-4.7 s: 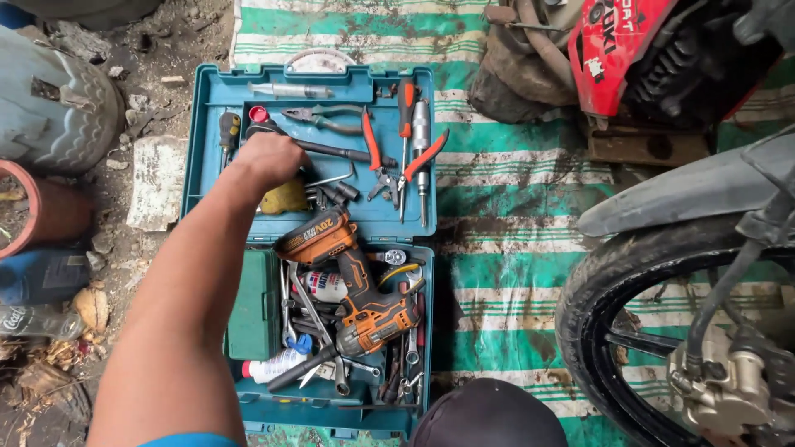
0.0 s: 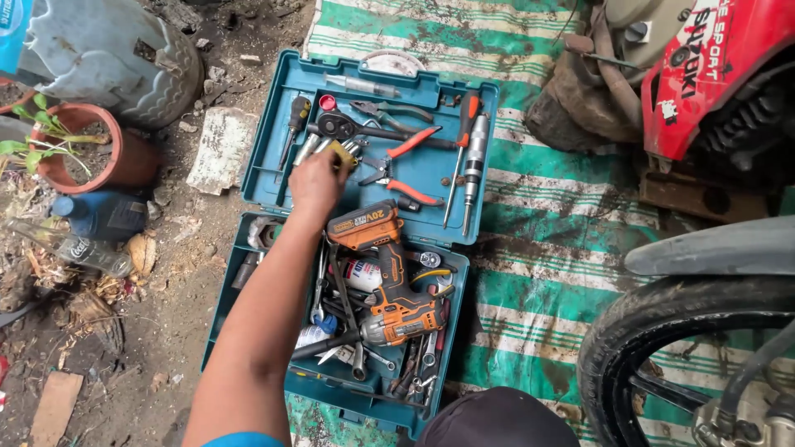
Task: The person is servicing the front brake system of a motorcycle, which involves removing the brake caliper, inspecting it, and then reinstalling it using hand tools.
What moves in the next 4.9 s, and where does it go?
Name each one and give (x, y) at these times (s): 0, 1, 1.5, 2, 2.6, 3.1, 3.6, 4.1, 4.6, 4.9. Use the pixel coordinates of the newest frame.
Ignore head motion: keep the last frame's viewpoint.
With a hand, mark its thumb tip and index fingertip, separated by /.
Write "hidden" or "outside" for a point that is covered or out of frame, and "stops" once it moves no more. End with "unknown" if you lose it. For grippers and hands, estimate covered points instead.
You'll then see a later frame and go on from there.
hex key set in yellow holder: (337, 155) (355, 160) stops
left hand: (348, 168)/(334, 166) (370, 204)/(378, 198) (395, 193)/(372, 183) (415, 189)/(404, 178) outside outside outside outside outside outside

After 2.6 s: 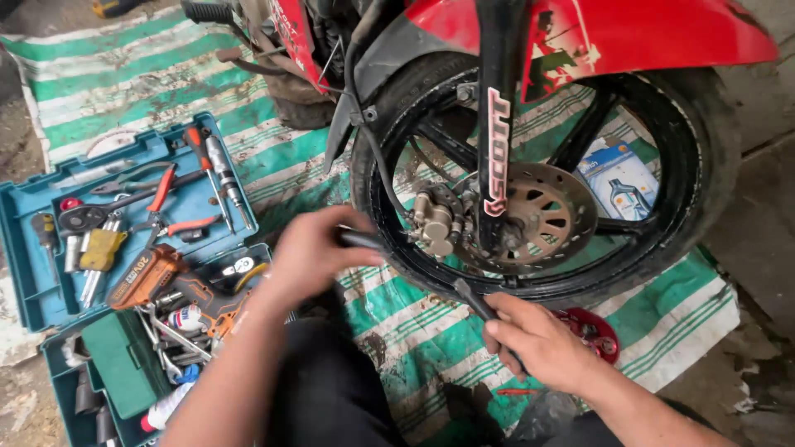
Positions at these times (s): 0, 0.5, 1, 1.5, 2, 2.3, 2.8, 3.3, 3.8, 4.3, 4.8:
black socket extension bar: (487, 317) (508, 335) (483, 344) (470, 361) (481, 353) (472, 359) (468, 376) (465, 383) (452, 342) (444, 320) (440, 319)
short dark socket: (359, 238) (469, 304) (443, 321) (449, 343) (440, 317) (432, 330) (433, 351) (444, 361) (459, 283) (452, 262) (449, 260)
left hand: (376, 264)/(367, 234) (478, 299)/(474, 300) (459, 250)/(493, 302) (474, 280)/(505, 327) (448, 256)/(509, 308) (447, 271)/(499, 323) (451, 282)/(494, 333) (469, 291)/(497, 344) (436, 267)/(459, 288) (445, 264)/(452, 278) (444, 262)/(442, 281)
right hand: (495, 329)/(479, 320) (518, 352)/(498, 323) (497, 362)/(479, 342) (483, 384)/(479, 373) (497, 382)/(473, 343) (490, 381)/(463, 352) (480, 392)/(455, 371) (477, 396)/(461, 388) (458, 327)/(438, 320) (449, 303)/(434, 296) (446, 301)/(434, 295)

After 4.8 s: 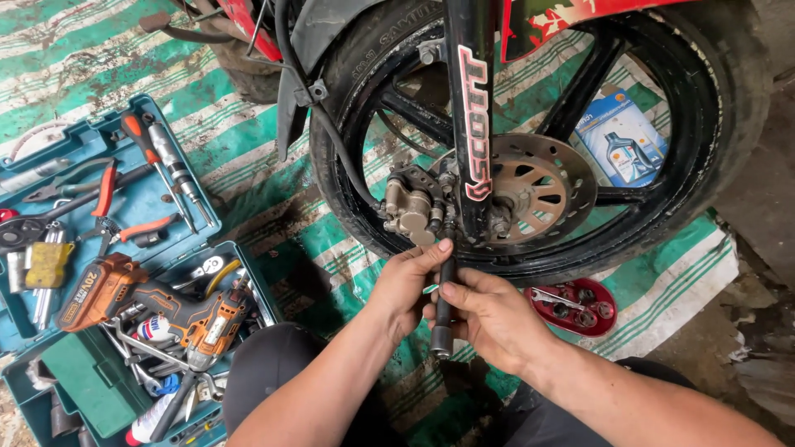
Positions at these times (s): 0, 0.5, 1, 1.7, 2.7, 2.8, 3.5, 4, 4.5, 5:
black socket extension bar: (443, 308) (448, 303) (456, 298) (452, 300) (450, 307) (454, 307) (465, 292) (459, 303) (458, 296) (463, 296)
left hand: (442, 243)/(442, 265) (442, 239)/(466, 258) (442, 239)/(471, 253) (460, 246)/(466, 256) (455, 259)/(458, 268) (462, 263)/(456, 274) (458, 252)/(469, 263) (467, 259)/(460, 269) (453, 255)/(467, 265) (452, 252)/(468, 263)
right hand: (448, 288)/(434, 281) (457, 274)/(436, 279) (450, 290)/(438, 311) (445, 297)/(430, 307) (443, 301)/(428, 305) (450, 305)/(432, 301) (452, 297)/(446, 307) (447, 317)/(438, 306) (453, 274)/(438, 297) (455, 289)/(446, 301)

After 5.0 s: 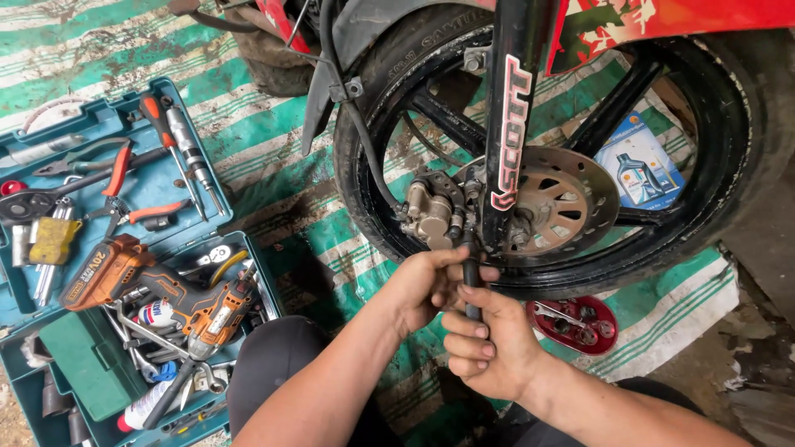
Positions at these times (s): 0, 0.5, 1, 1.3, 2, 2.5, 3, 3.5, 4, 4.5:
black socket extension bar: (472, 298) (471, 286) (482, 301) (532, 260) (475, 219) (473, 224) (474, 230) (473, 238) stops
short dark socket: (470, 240) (469, 242) (462, 261) (499, 250) (444, 223) (448, 230) (440, 242) (442, 250) (439, 251) (441, 258)
silver brake caliper: (434, 214) (434, 214) (439, 217) (447, 204) (424, 184) (414, 189) (418, 190) (414, 191) (419, 189) (421, 189)
left hand: (463, 253)/(477, 265) (445, 240)/(405, 258) (445, 204)/(420, 183) (439, 182)/(428, 167) (421, 153)/(441, 170) (410, 157)/(433, 176) (413, 154)/(434, 176) (410, 153)/(433, 176) (420, 152)/(438, 171) (422, 150)/(438, 169)
right hand: (466, 290)/(456, 301) (458, 294)/(444, 296) (464, 332)/(476, 341) (519, 253)/(518, 233) (471, 188)/(482, 183) (467, 190)/(475, 185) (468, 195)/(478, 182) (470, 198)/(476, 194) stops

